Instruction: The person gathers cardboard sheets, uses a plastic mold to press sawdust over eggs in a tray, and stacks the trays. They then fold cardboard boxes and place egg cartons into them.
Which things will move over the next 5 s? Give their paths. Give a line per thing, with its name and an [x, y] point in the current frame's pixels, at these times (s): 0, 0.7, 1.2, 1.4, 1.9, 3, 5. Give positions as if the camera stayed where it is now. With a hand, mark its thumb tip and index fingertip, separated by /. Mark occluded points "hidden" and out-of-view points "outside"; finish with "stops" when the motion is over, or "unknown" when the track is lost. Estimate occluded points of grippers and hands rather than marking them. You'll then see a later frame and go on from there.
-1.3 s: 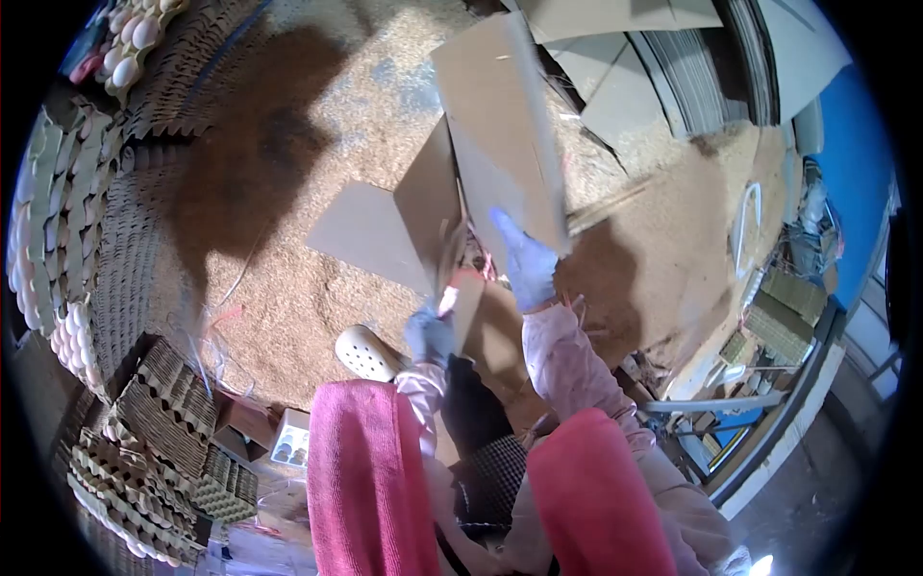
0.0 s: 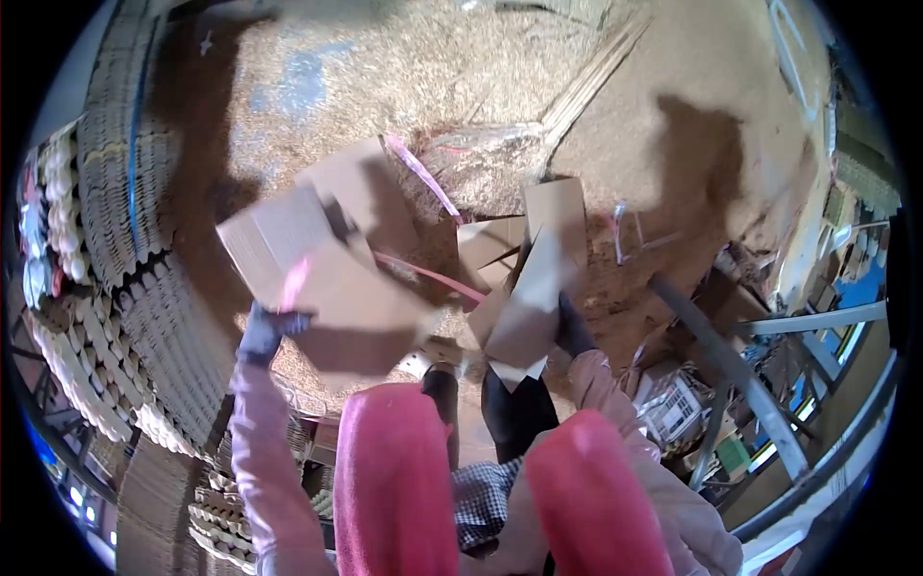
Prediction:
folded brown cardboard pieces with pink string: [329, 266] [370, 317] hidden outside hidden hidden hidden
bunch of brown cardboard pieces: [531, 281] [559, 393] hidden outside hidden hidden hidden
left hand: [303, 313]/[305, 292] [368, 399]/[361, 377] unknown
right hand: [560, 294]/[544, 289] [607, 431]/[581, 400] unknown

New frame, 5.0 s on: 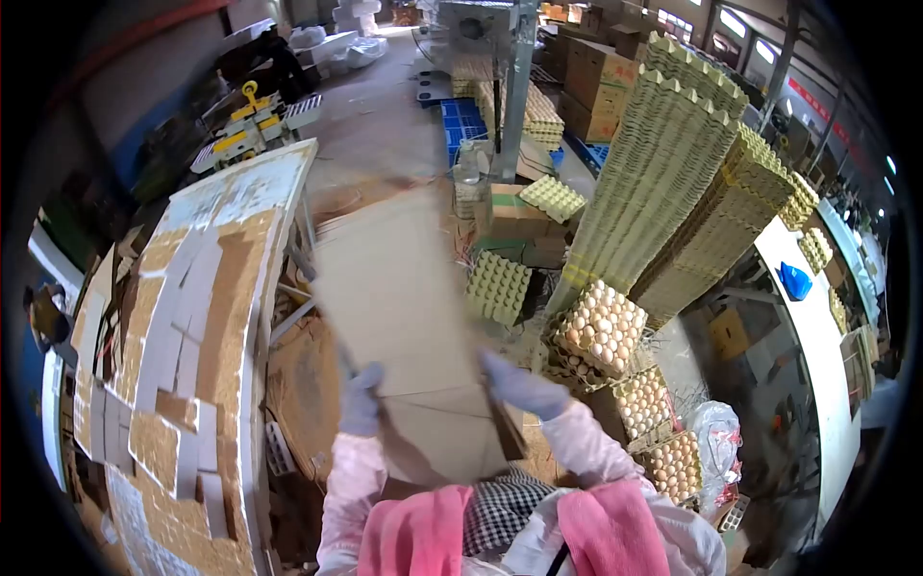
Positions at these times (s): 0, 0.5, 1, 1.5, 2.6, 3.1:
stack of flat cardboard sheets: [407, 331] [272, 190] [213, 212] hidden hidden hidden
empty pulp egg tray: [552, 197] [552, 197] [552, 197] [552, 197] [552, 207] [517, 248]
left hand: [366, 367]/[361, 345] [276, 285]/[296, 281] [190, 274]/[192, 278] [296, 243]/[293, 248] [511, 203]/[519, 200] [511, 195]/[511, 197]
right hand: [489, 367]/[478, 336] [364, 274]/[341, 260] [214, 160]/[211, 170] [385, 243]/[388, 250] [555, 224]/[558, 230] [528, 270]/[536, 274]

